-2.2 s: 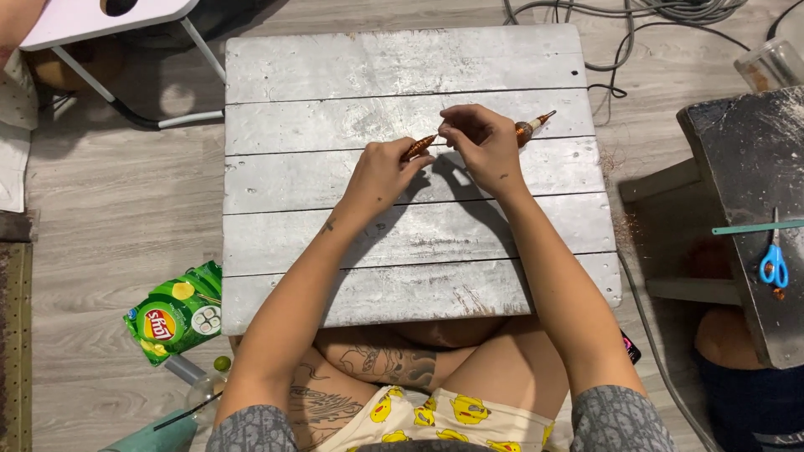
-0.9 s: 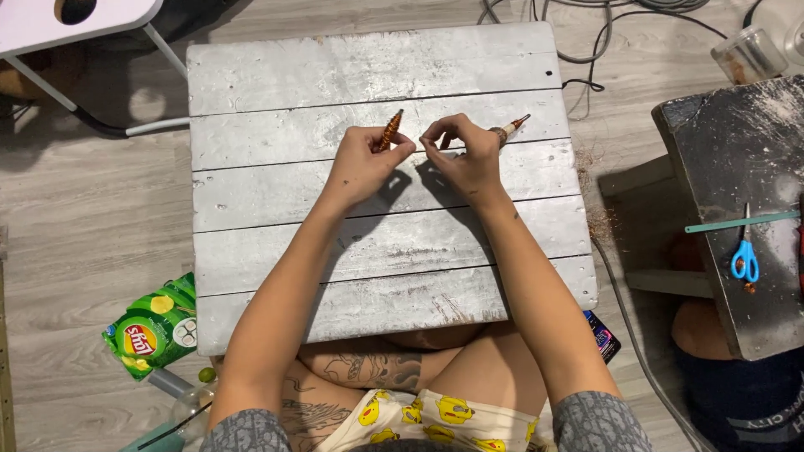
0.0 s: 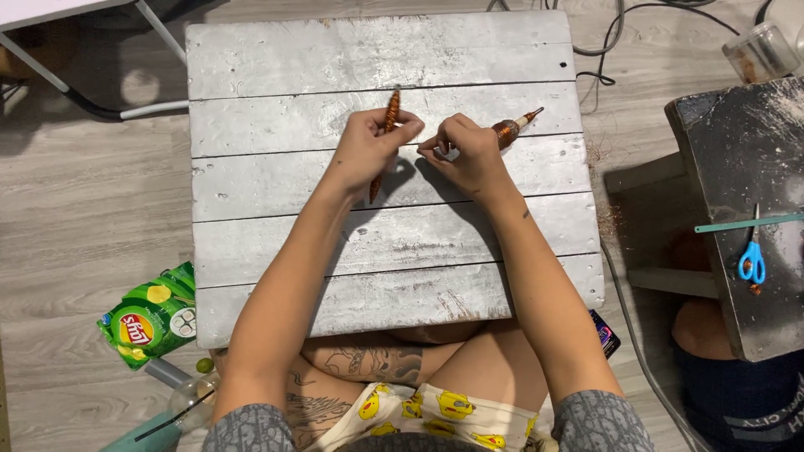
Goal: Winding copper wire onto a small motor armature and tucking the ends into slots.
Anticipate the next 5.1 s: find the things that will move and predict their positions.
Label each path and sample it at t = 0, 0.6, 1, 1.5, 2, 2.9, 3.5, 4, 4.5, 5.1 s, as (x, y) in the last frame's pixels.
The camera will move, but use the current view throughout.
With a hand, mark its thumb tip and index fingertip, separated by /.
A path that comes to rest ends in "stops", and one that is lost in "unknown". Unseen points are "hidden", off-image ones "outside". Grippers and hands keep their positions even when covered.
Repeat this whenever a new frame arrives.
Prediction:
thin rod wound with copper wire: (389, 122) (336, 118) (328, 116) (378, 132) (384, 146) (401, 195) (406, 162) (389, 140) (394, 134) (403, 182)
left hand: (418, 128)/(418, 126) (349, 90)/(361, 115) (336, 82)/(336, 117) (392, 135)/(379, 158) (377, 158)/(386, 166) (391, 198)/(390, 217) (397, 168)/(415, 179) (384, 151)/(385, 156) (384, 141)/(395, 165) (396, 186)/(386, 209)
right hand: (430, 148)/(447, 153) (422, 137)/(412, 119) (427, 141)/(415, 131) (396, 159)/(393, 129) (414, 155)/(409, 164) (418, 161)/(412, 164) (422, 153)/(417, 155) (409, 156)/(407, 164) (422, 149)/(413, 157) (417, 156)/(418, 164)

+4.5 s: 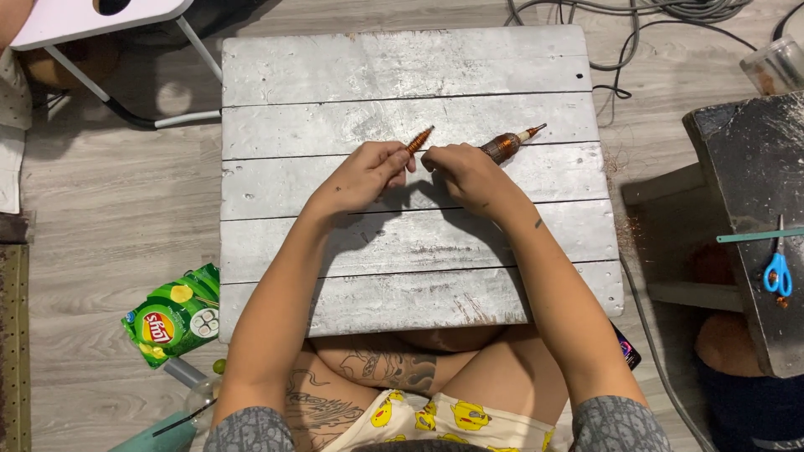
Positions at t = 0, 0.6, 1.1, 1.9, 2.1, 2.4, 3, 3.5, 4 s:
thin rod wound with copper wire: (415, 144) (422, 191) (417, 148) (421, 142) (418, 141) (402, 124) (395, 122) (383, 118) (374, 111)
small motor armature: (501, 148) (501, 148) (501, 148) (495, 160) (492, 164) (503, 168) (491, 191) (481, 185) (518, 153)
left hand: (405, 151)/(414, 173) (415, 194)/(405, 217) (414, 155)/(411, 172) (426, 148)/(417, 172) (423, 145)/(414, 170) (402, 130)/(401, 158) (400, 127)/(399, 153) (391, 121)/(390, 146) (377, 115)/(382, 144)
right hand: (440, 160)/(431, 167) (436, 166)/(436, 174) (435, 164)/(433, 170) (488, 171)/(479, 134) (486, 167)/(476, 138) (489, 169)/(479, 137) (470, 188)/(461, 153) (475, 181)/(455, 155) (473, 156)/(482, 110)

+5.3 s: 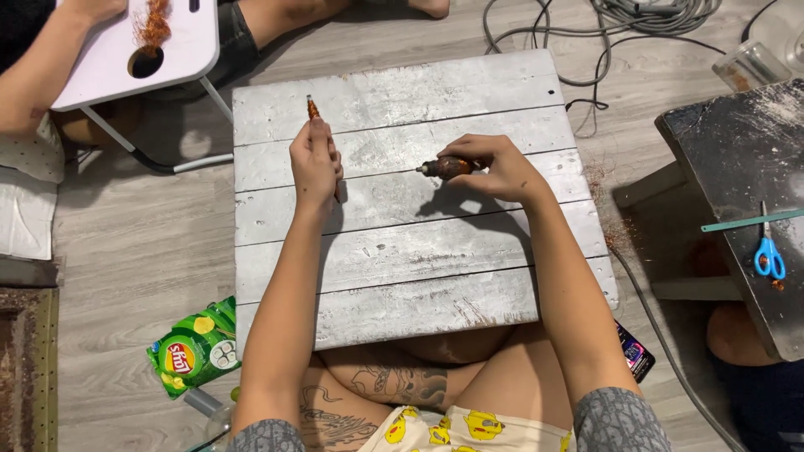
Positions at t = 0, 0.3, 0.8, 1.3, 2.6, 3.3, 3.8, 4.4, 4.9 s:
thin rod wound with copper wire: (317, 121) (317, 127) (320, 122) (353, 142) (279, 122) (337, 131) (393, 165) (413, 216) (395, 172)
small motor armature: (454, 167) (477, 143) (493, 117) (484, 134) (508, 111) (497, 134) (495, 140) stops
left hand: (312, 119)/(333, 141) (310, 121)/(329, 143) (319, 123)/(335, 149) (355, 143)/(366, 179) (271, 116)/(289, 138) (343, 131)/(342, 155) (394, 167)/(384, 189) (397, 222)/(398, 239) (382, 186)/(390, 200)
right hand: (448, 185)/(441, 155) (466, 165)/(465, 132) (480, 129)/(491, 105) (482, 146)/(484, 119) (495, 114)/(510, 97) (486, 145)/(511, 119) (405, 188)/(398, 196) (415, 186)/(415, 192) (408, 196)/(405, 202)

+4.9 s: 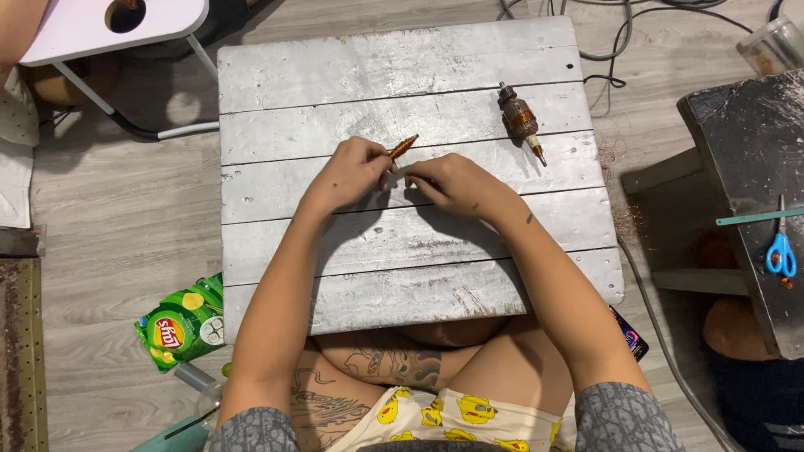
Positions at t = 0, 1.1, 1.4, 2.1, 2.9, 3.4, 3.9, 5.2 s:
thin rod wound with copper wire: (400, 149) (416, 173) (419, 195) (420, 196) (417, 208) (391, 142) (421, 207) (417, 195)
left hand: (385, 165)/(392, 180) (398, 181)/(408, 196) (408, 204)/(406, 222) (405, 204)/(405, 219) (400, 214)/(400, 231) (383, 154)/(387, 172) (411, 216)/(410, 232) (404, 200)/(409, 217)
right hand: (413, 177)/(410, 183) (430, 171)/(416, 170) (430, 164)/(421, 173) (428, 169)/(422, 169) (424, 173)/(403, 169) (415, 175)/(411, 179) (424, 163)/(422, 171) (418, 174)/(419, 182)

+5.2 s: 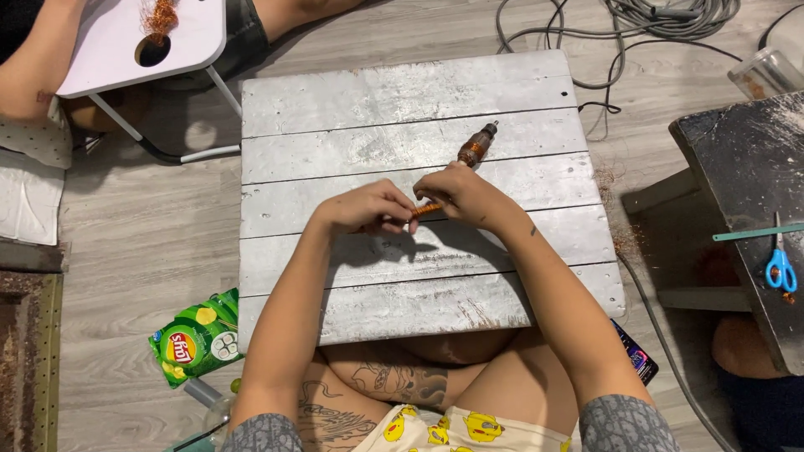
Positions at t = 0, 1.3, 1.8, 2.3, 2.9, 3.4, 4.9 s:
thin rod wound with copper wire: (423, 210) (417, 163) (416, 169) (417, 171) (418, 169) (430, 198) (419, 159)
small motor armature: (474, 149) (468, 152) (467, 143) (479, 129) (483, 134) stops
left hand: (411, 214)/(416, 230) (421, 171)/(403, 187) (421, 175)/(403, 186) (421, 177)/(403, 187) (421, 175)/(404, 198) (431, 205)/(418, 219) (426, 168)/(418, 184)
right hand: (424, 189)/(425, 197) (485, 166)/(458, 136) (469, 157)/(472, 124) (487, 129)/(486, 112) (431, 183)/(431, 189) (437, 184)/(433, 187) (471, 152)/(476, 128)

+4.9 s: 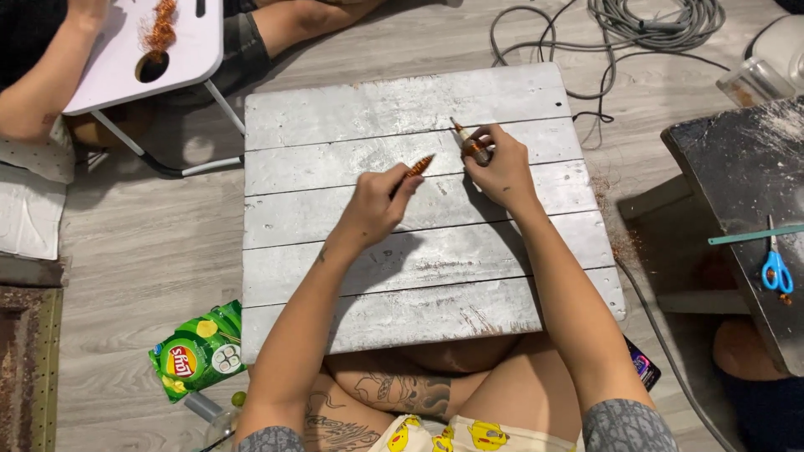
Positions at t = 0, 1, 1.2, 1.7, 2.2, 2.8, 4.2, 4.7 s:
thin rod wound with copper wire: (418, 168) (347, 131) (325, 121) (281, 113) (400, 167) (409, 173) (408, 171) (438, 224)
small motor armature: (477, 149) (515, 149) (511, 142) (501, 147) (496, 166) stops
left hand: (425, 177)/(417, 193) (355, 135)/(360, 166) (329, 126)/(341, 158) (286, 119)/(307, 152) (400, 172)/(387, 189) (408, 181)/(394, 194) (404, 178)/(399, 206) (429, 232)/(423, 249)
right hand: (468, 161)/(473, 138) (496, 154)/(505, 116) (489, 152)/(497, 123) (483, 154)/(485, 130) (414, 201)/(410, 182) (413, 207)/(411, 202) (430, 202)/(417, 203) (438, 199)/(427, 201)

